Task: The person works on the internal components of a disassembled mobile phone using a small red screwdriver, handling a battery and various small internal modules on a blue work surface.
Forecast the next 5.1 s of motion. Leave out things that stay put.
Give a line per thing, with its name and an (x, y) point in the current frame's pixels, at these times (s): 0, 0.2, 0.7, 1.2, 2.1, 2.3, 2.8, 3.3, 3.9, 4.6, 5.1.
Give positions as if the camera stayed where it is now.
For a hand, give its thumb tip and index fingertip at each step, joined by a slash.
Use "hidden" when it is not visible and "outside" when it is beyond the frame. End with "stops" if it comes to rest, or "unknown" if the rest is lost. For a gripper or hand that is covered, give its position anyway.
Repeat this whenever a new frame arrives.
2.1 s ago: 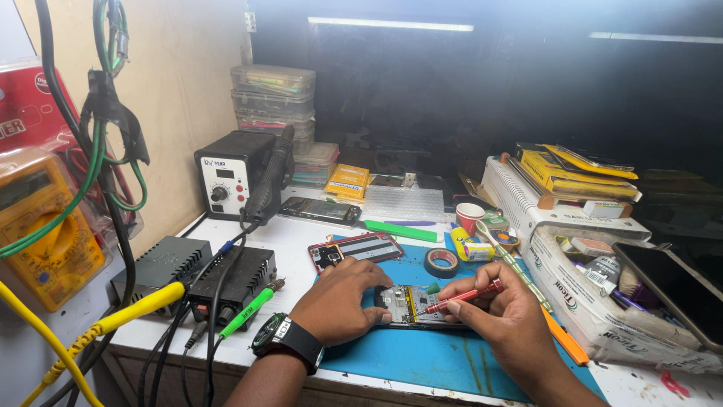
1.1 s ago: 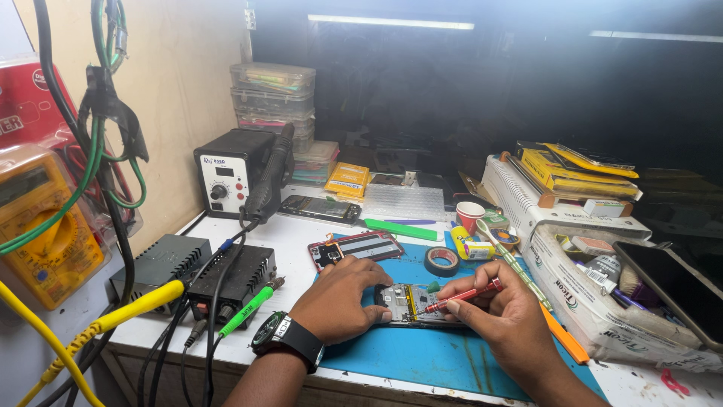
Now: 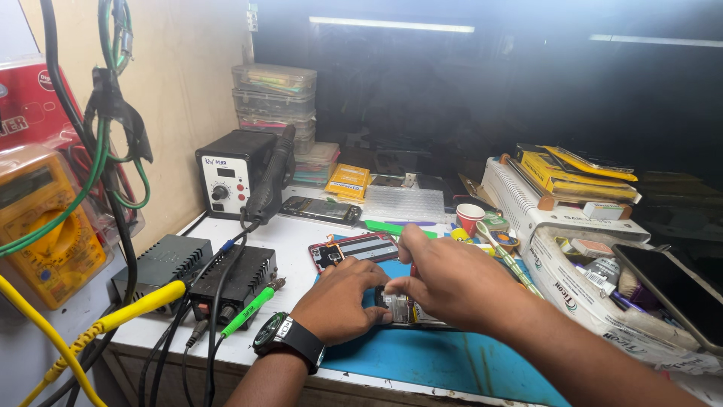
small red screwdriver: (413, 275) (414, 275) (414, 275) (418, 276) (421, 269) (429, 239) (415, 230) (414, 232) (437, 263) (435, 291) (435, 292)
left hand: (393, 322)/(389, 292) (391, 321)/(389, 292) (392, 320)/(390, 293) (390, 319)/(389, 288) (391, 320)/(390, 288) (388, 310)/(383, 283) (348, 280)/(360, 279) (350, 282)/(360, 281) (353, 284)/(362, 286) (359, 285)/(364, 287) (361, 286)/(366, 287)
right hand: (394, 288)/(406, 260) (400, 278)/(405, 263) (390, 289)/(398, 263) (402, 288)/(410, 262) (411, 283)/(414, 259) (414, 249)/(427, 231) (404, 234)/(418, 221) (403, 236)/(416, 224) (424, 266)/(443, 253) (426, 296)/(444, 281) (424, 296)/(441, 281)

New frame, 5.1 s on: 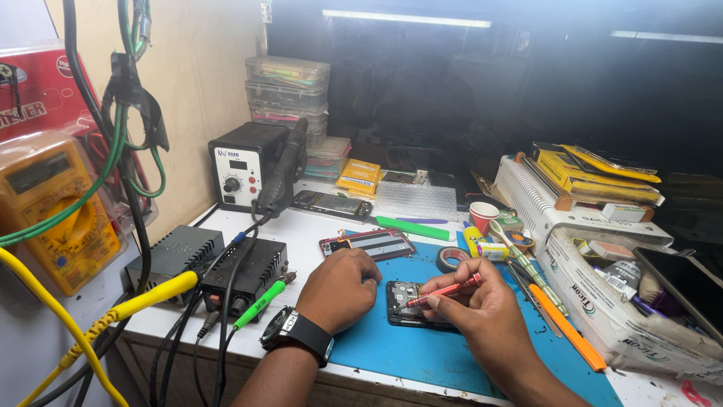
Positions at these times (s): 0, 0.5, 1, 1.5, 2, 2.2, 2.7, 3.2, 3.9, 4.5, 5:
small red screwdriver: (445, 291) (430, 286) (434, 285) (440, 285) (439, 284) (439, 285) (437, 285) (436, 285) (435, 284) (417, 273) (397, 261)
right hand: (435, 294)/(452, 280) (417, 297)/(433, 279) (419, 294)/(437, 275) (425, 294)/(441, 274) (424, 293)/(440, 275) (424, 293)/(440, 275) (423, 295)/(439, 276) (423, 294)/(438, 276) (421, 294)/(436, 276) (414, 289)/(414, 269) (379, 277)/(389, 249)

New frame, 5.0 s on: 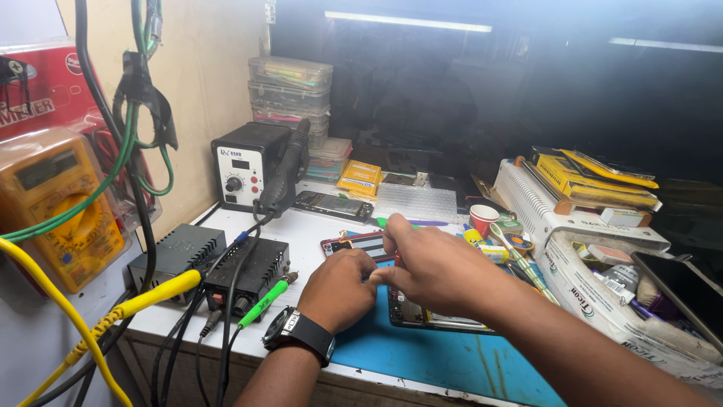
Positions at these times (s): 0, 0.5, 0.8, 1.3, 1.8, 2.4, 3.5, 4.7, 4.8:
small red screwdriver: (399, 262) hidden hidden hidden (404, 268) hidden (424, 231) (457, 267) (460, 273)
left hand: (379, 277)/(371, 275) (369, 283)/(374, 282) (369, 284)/(374, 285) (372, 283)/(374, 281) (379, 280)/(375, 280) (370, 284)/(375, 284) (357, 273)/(368, 273) (369, 283)/(374, 283) (372, 287)/(377, 285)
right hand: (380, 279)/(390, 251) (388, 277)/(396, 255) (385, 278)/(393, 258) (387, 283)/(389, 254) (383, 282)/(397, 251) (396, 284)/(396, 254) (411, 236)/(427, 222) (444, 269)/(463, 254) (450, 275)/(468, 260)

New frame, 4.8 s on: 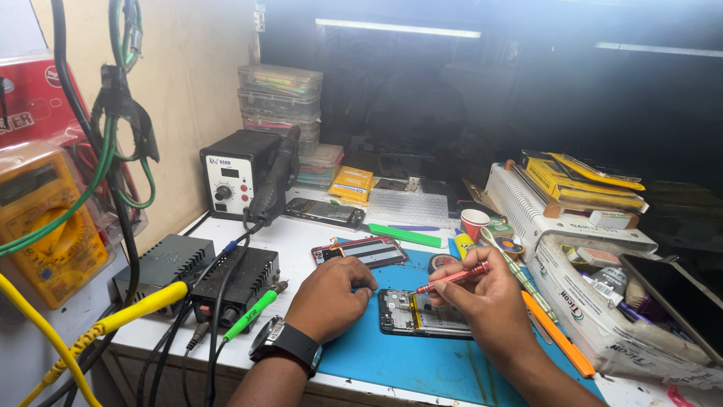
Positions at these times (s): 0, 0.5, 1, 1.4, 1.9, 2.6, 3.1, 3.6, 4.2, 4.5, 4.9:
small red screwdriver: (453, 278) (463, 288) (447, 287) (453, 289) (457, 292) (451, 277) (447, 282) (447, 283) (447, 286) (447, 285) (430, 281)
right hand: (444, 280)/(461, 264) (453, 290)/(472, 274) (437, 289)/(453, 274) (445, 292)/(463, 277) (450, 294)/(468, 278) (441, 279)/(460, 264) (437, 284)/(454, 268) (436, 286)/(452, 271) (436, 289)/(453, 272) (434, 290)/(453, 272) (414, 289)/(424, 270)

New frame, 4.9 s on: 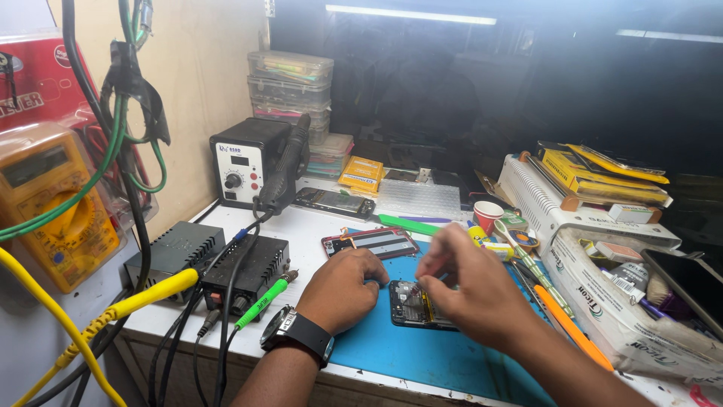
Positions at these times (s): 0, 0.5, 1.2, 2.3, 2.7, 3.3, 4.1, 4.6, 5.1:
small red screwdriver: (441, 275) (406, 274) hidden (413, 251) (431, 217) (428, 225) (461, 246) (473, 271) (471, 274)
left hand: (373, 286)/(382, 284) (372, 285)/(382, 283) (373, 285)/(383, 283) (353, 259)/(367, 254) (349, 261)/(364, 244) (356, 269)/(367, 250) (365, 282)/(387, 280) (374, 294)/(393, 297) (373, 295)/(393, 298)
right hand: (425, 282)/(435, 263) (396, 264)/(399, 244) (390, 259)/(411, 236) (408, 265)/(410, 240) (415, 222)/(432, 202) (412, 229)/(428, 213) (450, 249)/(469, 231) (464, 274)/(483, 254) (461, 279)/(479, 259)

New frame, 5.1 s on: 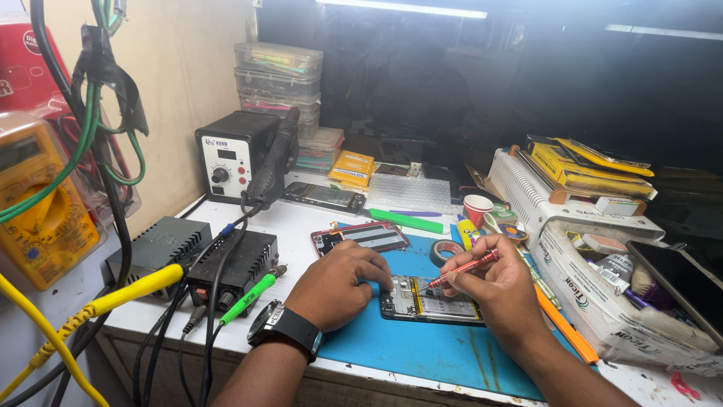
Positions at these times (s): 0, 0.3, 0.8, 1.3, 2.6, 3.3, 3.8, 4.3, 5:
small red screwdriver: (464, 268) (463, 269) (462, 269) (461, 269) (458, 268) (416, 253) (426, 248) (423, 257) (422, 256)
left hand: (366, 290)/(386, 292) (366, 290)/(384, 293) (370, 299)/(411, 291) (372, 301)/(411, 294) (369, 297)/(400, 292) (368, 286)/(385, 280) stops
right hand: (454, 273)/(472, 253) (452, 273)/(470, 252) (450, 273)/(469, 251) (449, 272)/(469, 252) (442, 274)/(461, 253) (399, 255)/(406, 231) (409, 261)/(429, 232) (413, 255)/(423, 235) (417, 249)/(424, 231)

